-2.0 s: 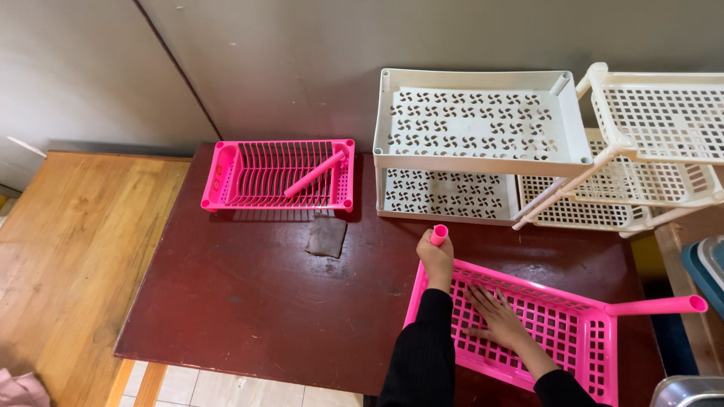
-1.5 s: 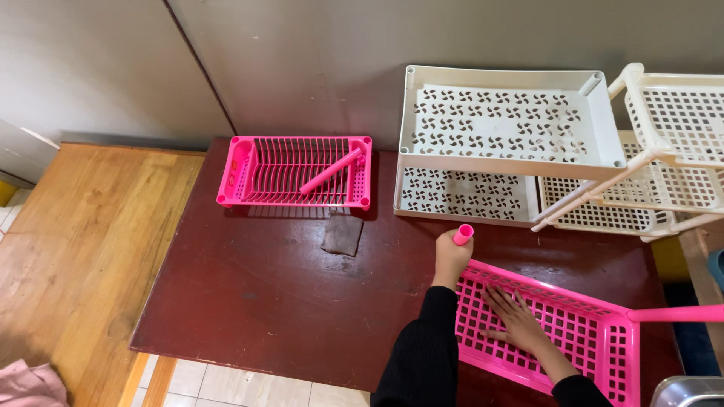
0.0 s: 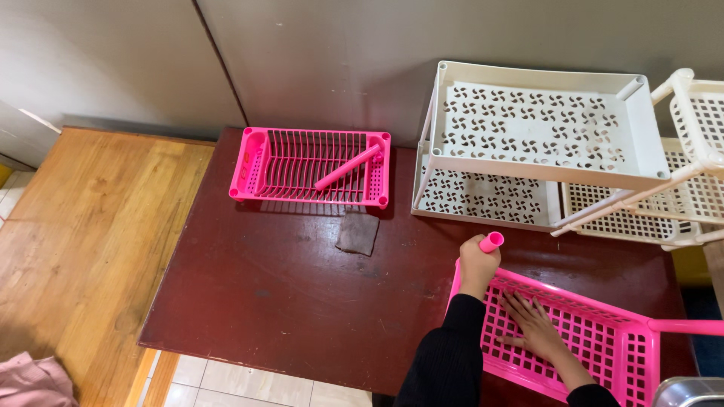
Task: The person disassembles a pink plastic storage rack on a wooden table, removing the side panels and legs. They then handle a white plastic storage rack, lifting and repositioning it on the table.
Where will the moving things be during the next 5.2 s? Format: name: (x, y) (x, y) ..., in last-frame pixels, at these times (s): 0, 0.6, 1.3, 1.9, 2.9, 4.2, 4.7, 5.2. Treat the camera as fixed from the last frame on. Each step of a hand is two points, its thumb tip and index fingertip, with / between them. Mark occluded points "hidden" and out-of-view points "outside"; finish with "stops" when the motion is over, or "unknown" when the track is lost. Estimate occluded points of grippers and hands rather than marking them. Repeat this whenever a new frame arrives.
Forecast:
pink lattice basket tray: (554, 339) (553, 340) (549, 342) (545, 346) (542, 345) (526, 331) (511, 323) (478, 293)
pink plastic tube leg: (484, 248) (482, 244) (477, 246) (468, 253) (408, 232) (346, 177) stops
left hand: (491, 241)/(488, 248) (493, 242)/(489, 246) (483, 239)/(479, 249) (481, 235)/(476, 252) (416, 244)/(433, 229) (388, 210)/(384, 194) (431, 282)/(447, 256) (401, 259)/(415, 235)
right hand: (493, 342)/(497, 295) (491, 343)/(494, 292) (490, 343)/(495, 296) (489, 347)/(495, 301) (489, 346)/(495, 300) (463, 319)/(473, 287) (499, 314)/(520, 286) (623, 353)/(653, 367)

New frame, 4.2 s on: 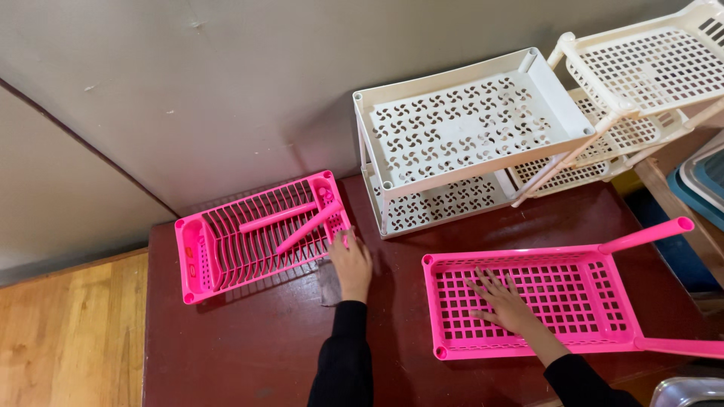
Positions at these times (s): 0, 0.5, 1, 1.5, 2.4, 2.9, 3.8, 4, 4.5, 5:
pink lattice basket tray: (529, 302) (516, 303) (474, 286) (465, 281) (462, 281) (463, 281) (464, 286) (472, 287) (469, 296) (470, 293)
pink plastic tube leg: (682, 347) (682, 347) (682, 347) (644, 303) (653, 298) (648, 300) (660, 288) (658, 292) (670, 288) (663, 289)
left hand: (360, 243)/(350, 230) (428, 293)/(433, 263) (391, 284)/(395, 256) (508, 298)/(483, 270) (507, 310)/(481, 272) (510, 311)/(482, 272) (538, 284)/(517, 251) (564, 284)/(583, 257) (571, 288)/(577, 261) (564, 320)/(573, 264)
right hand: (471, 315)/(466, 280) (501, 297)/(508, 264) (625, 299)/(658, 306) (613, 277)/(619, 293) (611, 270)/(620, 288) (602, 290)/(625, 303) (614, 274)/(632, 291) (617, 269)/(622, 290) (622, 273)/(636, 293) (622, 264)/(626, 287)

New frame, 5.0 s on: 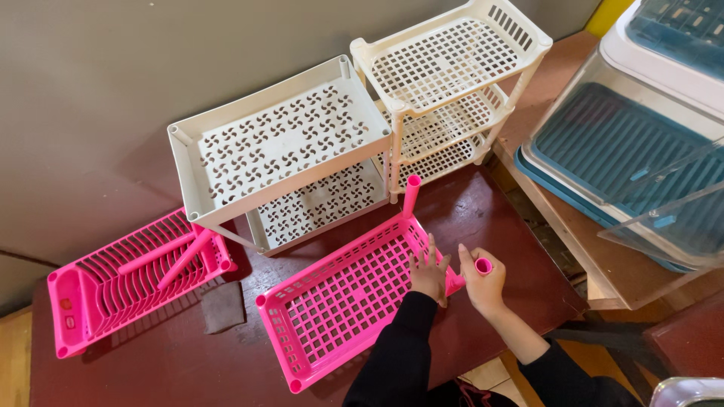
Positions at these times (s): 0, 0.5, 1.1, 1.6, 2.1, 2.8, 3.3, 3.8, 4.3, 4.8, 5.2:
pink plastic tube leg: (472, 272) (474, 278) (476, 277) (479, 275) (478, 274) (471, 270) (416, 263) (321, 284) (264, 285) (232, 282) (222, 270)
left hand: (444, 308)/(450, 253) (435, 305)/(453, 255) (434, 304)/(454, 254) (439, 304)/(453, 252) (445, 304)/(451, 257) (445, 305)/(445, 254) (380, 267)/(384, 266) (282, 281)/(290, 282) (238, 283)/(246, 276) (211, 294)/(198, 286) (209, 294)/(201, 282)
right hand: (461, 251)/(467, 272) (469, 252)/(468, 273) (473, 248)/(473, 267) (469, 254)/(484, 271) (473, 242)/(486, 264) (491, 254)/(480, 249) (448, 238)/(443, 249) (381, 273)/(379, 271) (327, 269)/(327, 272) (290, 262)/(290, 268) (276, 256)/(279, 260)

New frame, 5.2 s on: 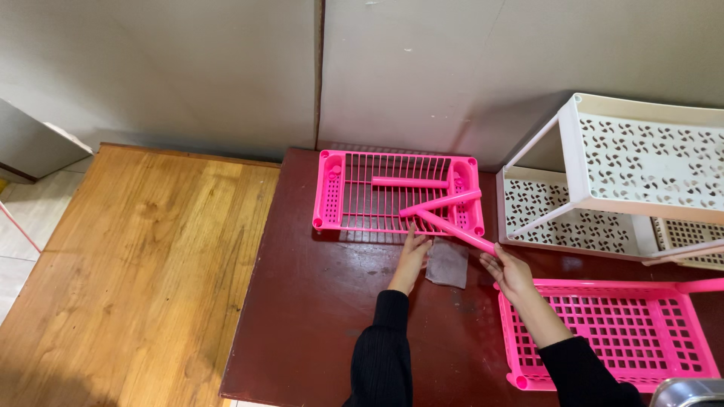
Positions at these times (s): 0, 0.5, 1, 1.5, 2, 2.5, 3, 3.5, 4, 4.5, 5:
pink plastic tube leg: (456, 231) (437, 212) stops
pink plastic tube leg: (701, 286) (701, 286) (701, 286) (701, 286) (701, 286) (723, 293) (721, 294) outside stops
left hand: (429, 243)/(411, 225) (427, 246)/(410, 228) (470, 266)/(465, 246) (537, 324)/(546, 298) (563, 309)/(589, 285) (563, 323)/(573, 276) (560, 322)/(571, 276) stops
right hand: (499, 245)/(489, 248) (478, 257)/(477, 238) (556, 299)/(552, 287) (637, 334)/(660, 324) (595, 375)/(614, 332) (698, 280)/(702, 278) (690, 270)/(690, 282) (699, 272)/(696, 287) (699, 273)/(690, 288) (688, 274)/(696, 293) (707, 274)/(694, 288)

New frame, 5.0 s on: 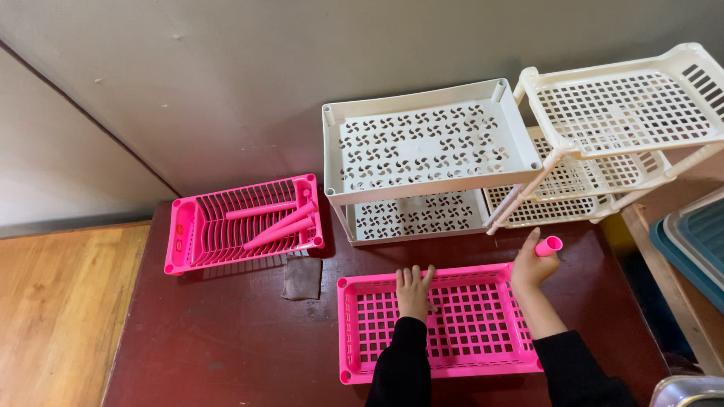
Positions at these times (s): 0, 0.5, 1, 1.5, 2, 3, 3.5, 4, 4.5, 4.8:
pink plastic tube leg: (540, 251) (539, 254) (538, 251) (545, 255) (542, 248) (551, 251) (559, 252) (516, 288) (534, 296) (536, 307)
left hand: (434, 311)/(430, 265) (436, 309)/(432, 265) (435, 308)/(431, 263) (436, 299)/(442, 257) (438, 298)/(447, 260) (428, 294)/(446, 262) (421, 292)/(446, 262) (420, 290)/(447, 261) (437, 299)/(446, 261) (421, 286)/(445, 263)
right hand: (534, 230)/(527, 247) (529, 233)/(530, 251) (519, 244)/(534, 256) (544, 232)/(548, 246) (539, 232)/(556, 253) (554, 233)/(566, 252) (569, 224)/(572, 243) (511, 264)/(515, 273) (562, 274)/(553, 282) (568, 282)/(550, 297)

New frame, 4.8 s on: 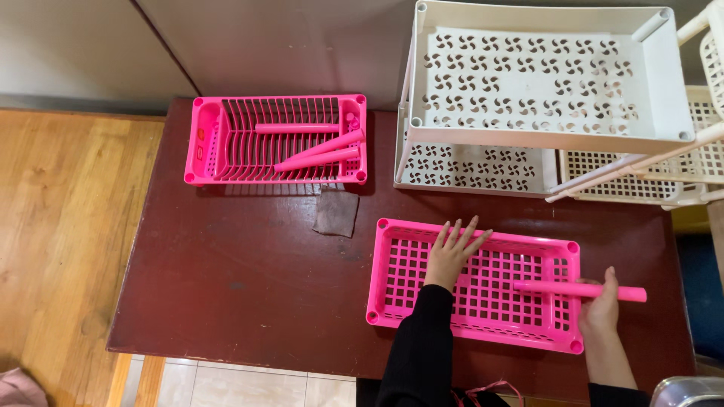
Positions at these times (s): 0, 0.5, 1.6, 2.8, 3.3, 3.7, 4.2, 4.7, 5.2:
pink lattice basket tray: (476, 285) (409, 290) (296, 263) (305, 252) (304, 256) (303, 254) (307, 261) (308, 255) (320, 249)
pink plastic tube leg: (579, 291) (508, 302) (384, 287) (295, 202) (297, 181) (300, 172) (281, 171) stops
left hand: (454, 246)/(493, 228) (389, 244)/(403, 227) (290, 240)/(293, 220) (280, 220)/(286, 199) (286, 191)/(291, 173) (290, 184)/(292, 166) (290, 211)/(280, 182) (293, 237)/(281, 205) (298, 248)/(291, 220)
right hand: (615, 270)/(589, 281) (538, 282)/(516, 294) (404, 266)/(394, 277) (332, 319)/(336, 297) (309, 324)/(329, 287) (308, 324)/(332, 290) (312, 325)/(335, 286) (319, 320)/(351, 272) (323, 315)/(355, 267)

